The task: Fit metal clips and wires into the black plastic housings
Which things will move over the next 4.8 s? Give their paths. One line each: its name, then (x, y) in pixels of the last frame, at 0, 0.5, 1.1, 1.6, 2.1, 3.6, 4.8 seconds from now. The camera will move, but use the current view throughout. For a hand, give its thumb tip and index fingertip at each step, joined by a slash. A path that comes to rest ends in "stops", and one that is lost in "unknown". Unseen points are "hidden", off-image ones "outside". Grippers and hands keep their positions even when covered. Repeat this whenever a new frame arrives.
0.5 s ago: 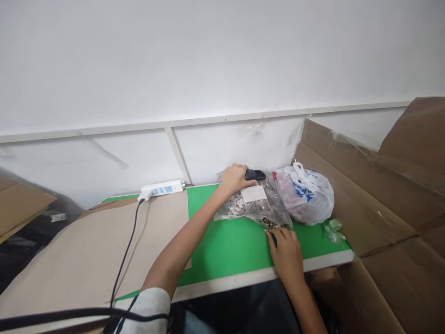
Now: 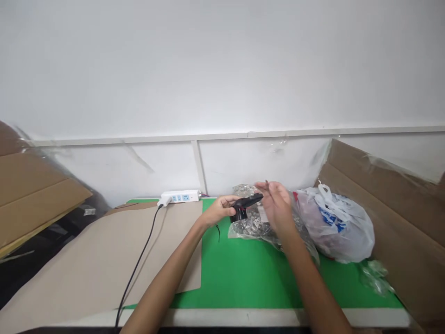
black plastic housing: (244, 205) (248, 220) (254, 207) (247, 213) (253, 214) (232, 197) (229, 198)
small metal clip: (266, 184) (267, 187) (269, 190) hidden hidden (253, 193) (238, 209)
left hand: (237, 211)/(246, 200) (238, 233)/(245, 209) (228, 208)/(241, 222) (232, 213)/(244, 246) (228, 207)/(248, 223) (236, 208)/(238, 208) (238, 214)/(239, 208)

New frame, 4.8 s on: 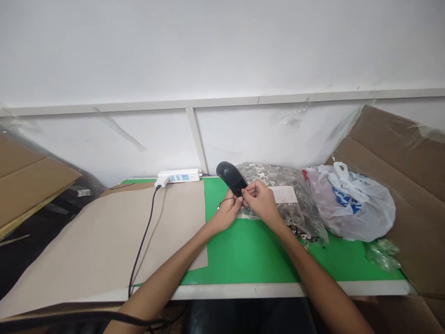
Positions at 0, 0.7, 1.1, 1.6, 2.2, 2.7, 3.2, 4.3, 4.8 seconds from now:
black plastic housing: (232, 178) (233, 180) (233, 182) (234, 183) (231, 183) (232, 182) (231, 185) (226, 193) (229, 194)
small metal clip: (243, 190) (242, 193) (243, 195) hidden hidden (243, 197) (245, 196) (243, 195) (245, 200)
left hand: (244, 196)/(244, 189) (248, 201)/(246, 191) (246, 199)/(247, 193) (246, 200)/(247, 192) (244, 202)/(245, 189) (243, 202)/(245, 190) (245, 203)/(247, 197) (242, 200)/(248, 204) (242, 204)/(248, 206)
right hand: (243, 190)/(247, 192) (242, 193)/(250, 188) (246, 194)/(248, 186) (244, 195)/(250, 185) (238, 198)/(245, 189) (240, 196)/(247, 187) (242, 200)/(247, 190) (239, 197)/(247, 195) (241, 203)/(249, 199)

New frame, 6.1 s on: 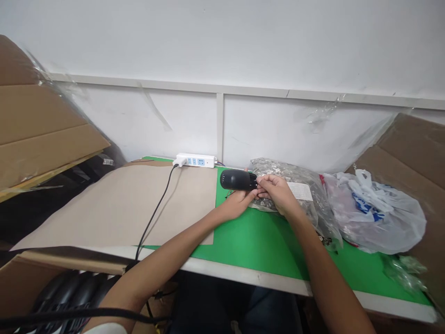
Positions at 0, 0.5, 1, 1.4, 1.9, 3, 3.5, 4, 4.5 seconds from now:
black plastic housing: (238, 180) (240, 184) (240, 188) (238, 187) (234, 189) (235, 186) (241, 182) stops
left hand: (258, 190)/(260, 190) (259, 194)/(255, 196) (257, 200)/(257, 201) (260, 195)/(260, 195) (255, 190)/(249, 181) (258, 194)/(253, 187) (237, 176)/(252, 187) (233, 167)/(254, 185) (232, 167)/(255, 184)
right hand: (253, 178)/(259, 184) (255, 178)/(258, 181) (255, 177)/(258, 189) (255, 175)/(256, 183) (249, 181)/(254, 181) (256, 178)/(256, 180) (246, 191)/(248, 186) (243, 193)/(241, 190) (243, 193)/(241, 190)

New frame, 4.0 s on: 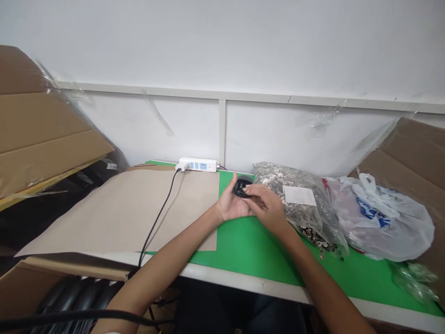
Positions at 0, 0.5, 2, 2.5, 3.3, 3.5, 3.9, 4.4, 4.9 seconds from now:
black plastic housing: (243, 189) (244, 189) (221, 193) (220, 194) (257, 191) (261, 197) (259, 206) (251, 195) (257, 215)
left hand: (237, 172)/(257, 190) (235, 172)/(259, 189) (244, 195)/(247, 183) (240, 197)/(245, 183) (254, 182)/(265, 207) (256, 179)/(264, 212) (247, 180)/(253, 222) (258, 201)/(256, 184) (263, 188)/(265, 188)
right hand: (247, 198)/(245, 195) (247, 198)/(245, 195) (247, 201)/(245, 203) (246, 202)/(242, 204) (340, 279)/(346, 268) (298, 251)/(305, 226) (269, 199)/(255, 202) (259, 193)/(249, 189) (313, 250)/(331, 255)

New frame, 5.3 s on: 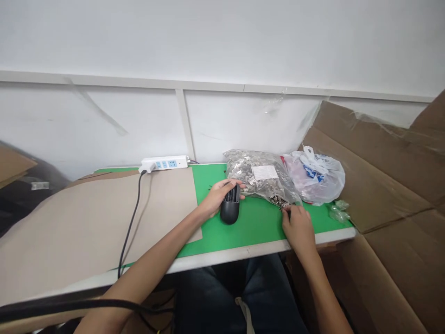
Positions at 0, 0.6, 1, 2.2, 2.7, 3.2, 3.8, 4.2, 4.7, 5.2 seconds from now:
black plastic housing: (230, 204) (225, 205) (221, 201) (223, 203) (221, 202) (222, 202) (224, 202) stops
small metal clip: (284, 210) (263, 196) (228, 178) (231, 183) stops
left hand: (238, 180)/(240, 183) (232, 178)/(235, 183) (226, 175)/(226, 179) (236, 183)/(229, 181) (234, 182)/(230, 182) (235, 182)/(230, 183) (230, 183)/(230, 182) (235, 182)/(230, 182) stops
right hand: (284, 209)/(283, 211) (265, 196)/(267, 196) (228, 177)/(230, 176) (231, 181)/(232, 180) stops

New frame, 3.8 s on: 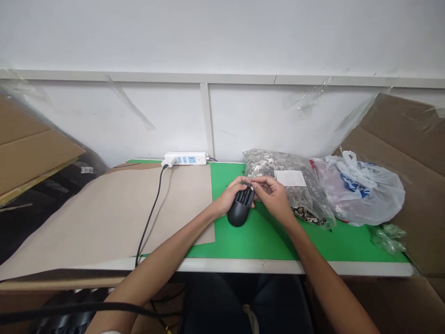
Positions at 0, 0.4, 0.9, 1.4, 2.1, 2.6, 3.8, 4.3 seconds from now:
left hand: (249, 186)/(248, 184) (255, 186)/(249, 184) (255, 186)/(249, 185) (257, 186)/(249, 185) (248, 180)/(259, 183) (245, 184)/(251, 187) (254, 190)/(253, 186) (253, 183)/(255, 185)

